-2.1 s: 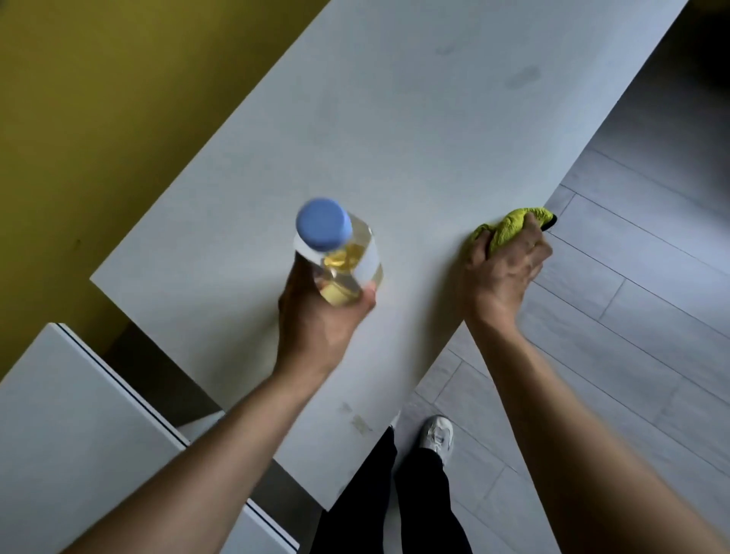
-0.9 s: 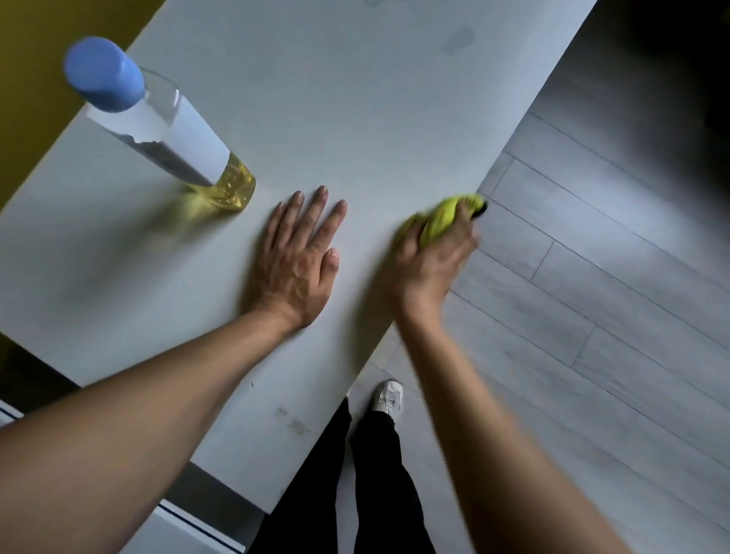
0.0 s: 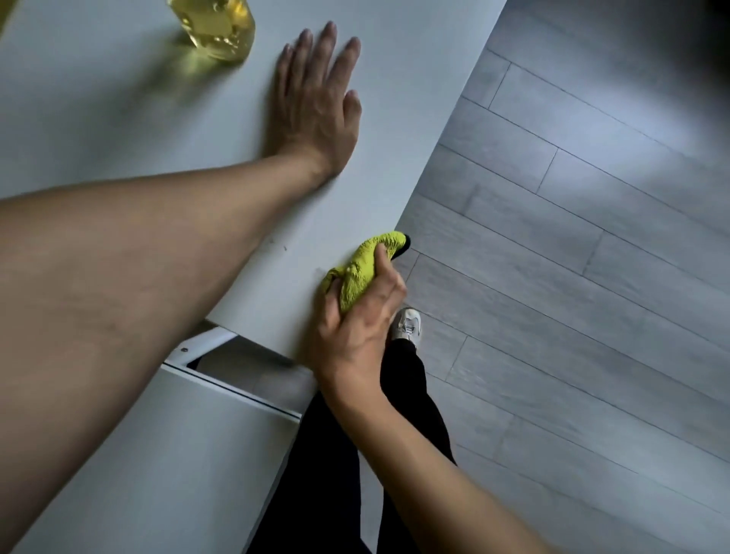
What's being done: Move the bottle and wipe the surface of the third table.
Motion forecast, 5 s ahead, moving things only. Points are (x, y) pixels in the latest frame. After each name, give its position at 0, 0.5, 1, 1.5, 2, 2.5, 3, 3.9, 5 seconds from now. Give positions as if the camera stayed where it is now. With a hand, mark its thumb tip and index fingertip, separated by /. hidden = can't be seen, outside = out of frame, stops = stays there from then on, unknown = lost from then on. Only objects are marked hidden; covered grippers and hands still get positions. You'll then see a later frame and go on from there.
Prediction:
yellow-green and black cloth: (363, 265) (453, 74) (335, 327) (384, 224) (361, 261) (382, 114) (320, 97) (216, 177) (185, 293)
left hand: (348, 93)/(350, 38) (291, 244)/(283, 196) (274, 243)/(276, 197) (274, 240)/(277, 192) (272, 241)/(275, 195) (274, 237)/(257, 192) (266, 239)/(253, 190) (327, 242)/(284, 261) (326, 248)/(290, 280)
right hand: (336, 278)/(377, 248) (431, 82)/(468, 73) (308, 339)/(356, 301) (369, 227)/(412, 206) (347, 262)/(391, 238) (345, 169)/(347, 105) (319, 170)/(291, 110) (281, 213)/(216, 212) (198, 306)/(190, 328)

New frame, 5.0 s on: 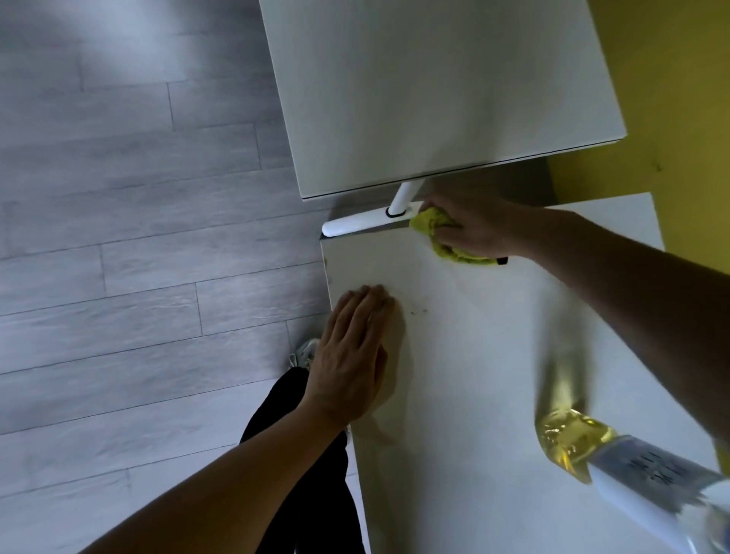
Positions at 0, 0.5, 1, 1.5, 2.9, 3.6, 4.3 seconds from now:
yellow-green and black cloth: (447, 235) (424, 239) (435, 236) (559, 215) (594, 207) (617, 218) (599, 277)
left hand: (376, 339)/(384, 297) (374, 335)/(382, 293) (407, 334)/(412, 290) (465, 312)/(480, 274) (444, 312)/(461, 277) (479, 319)/(495, 280) (537, 312)/(558, 281)
right hand: (433, 233)/(426, 213) (407, 237)/(396, 209) (436, 243)/(429, 214) (555, 213)/(548, 196) (601, 194)/(592, 194) (585, 232)/(609, 203) (612, 260)/(613, 264)

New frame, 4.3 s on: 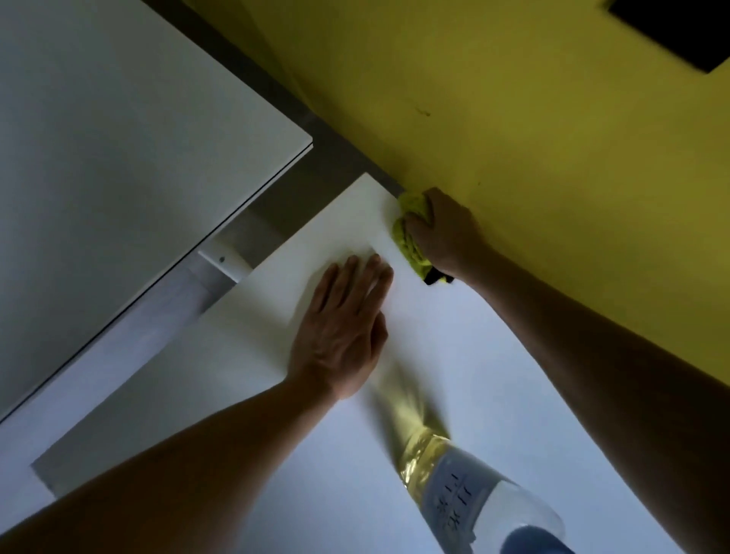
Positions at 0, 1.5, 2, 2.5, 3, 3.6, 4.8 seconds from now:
yellow-green and black cloth: (413, 234) (543, 265) (673, 374) (586, 303) outside (649, 350) outside
left hand: (377, 308)/(379, 265) (513, 333)/(527, 288) (491, 318)/(521, 279) (522, 329)/(526, 282) (643, 505)/(648, 397) (610, 515)/(646, 397) outside
right hand: (408, 214)/(417, 214) (541, 268)/(538, 248) (678, 358)/(659, 357) (587, 301)/(589, 286) outside (658, 354)/(661, 341) outside

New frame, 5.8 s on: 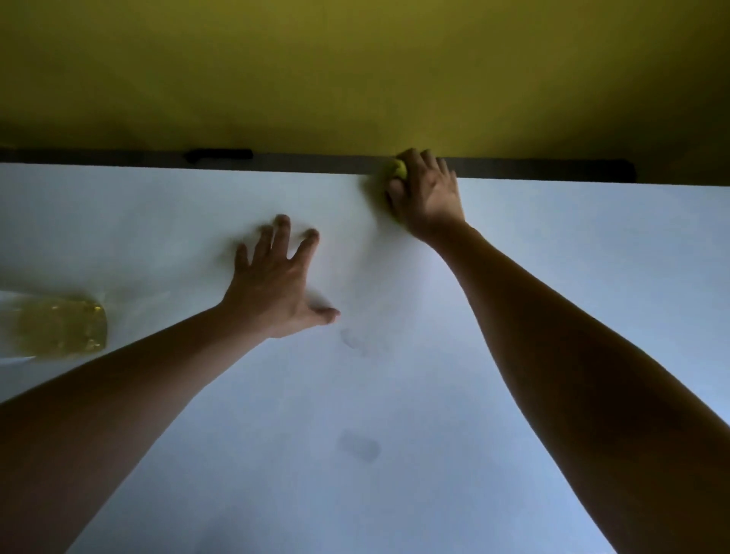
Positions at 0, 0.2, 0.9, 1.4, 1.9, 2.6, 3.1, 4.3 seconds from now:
yellow-green and black cloth: (397, 180) (446, 187) (418, 185) (451, 185) (519, 192) (460, 194) (638, 193) (549, 190)
left hand: (340, 313)/(311, 223) (409, 298)/(389, 222) (439, 298)/(415, 232) (439, 296)/(413, 233) (440, 298)/(414, 236) (509, 318)/(488, 255) (597, 313)/(582, 227) (604, 313)/(585, 226)
right hand: (394, 180)/(402, 172) (445, 189)/(447, 176) (417, 183)/(422, 173) (449, 176)/(452, 171) (520, 180)/(514, 176) (460, 196)/(459, 173) (653, 185)/(629, 180) (557, 183)/(552, 170)

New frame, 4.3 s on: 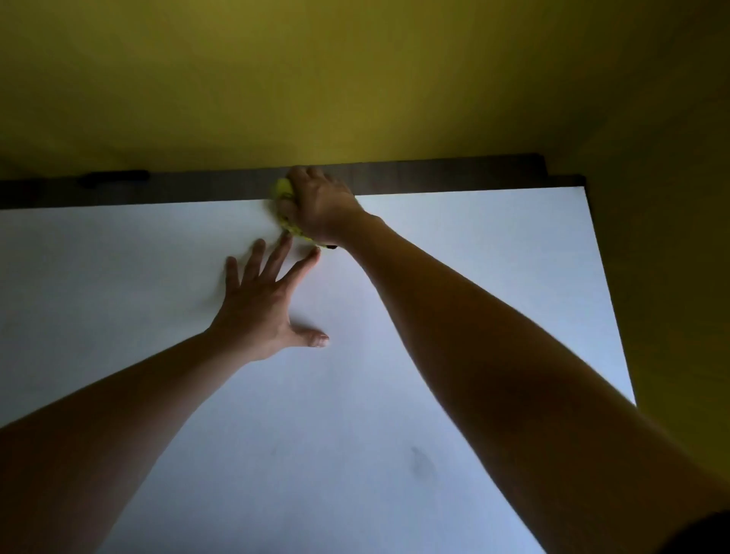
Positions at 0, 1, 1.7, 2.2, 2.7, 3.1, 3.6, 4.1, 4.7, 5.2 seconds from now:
yellow-green and black cloth: (287, 206) (375, 199) (429, 192) (570, 184) (606, 302) (611, 328) (710, 531) outside outside (505, 443)
left hand: (331, 336)/(313, 243) (399, 315)/(381, 254) (459, 287)/(463, 244) (458, 289)/(466, 244) (459, 294)/(459, 255) (448, 411)/(435, 362) outside/(593, 490) outside (589, 552)/outside (454, 476)/(450, 413)
right hand: (282, 199)/(296, 183) (370, 195)/(382, 179) (428, 188)/(434, 177) (571, 182)/(583, 178) (611, 311)/(621, 302) (616, 342)/(621, 335) (721, 520)/outside outside outside/(650, 510) (549, 470)/(542, 415)

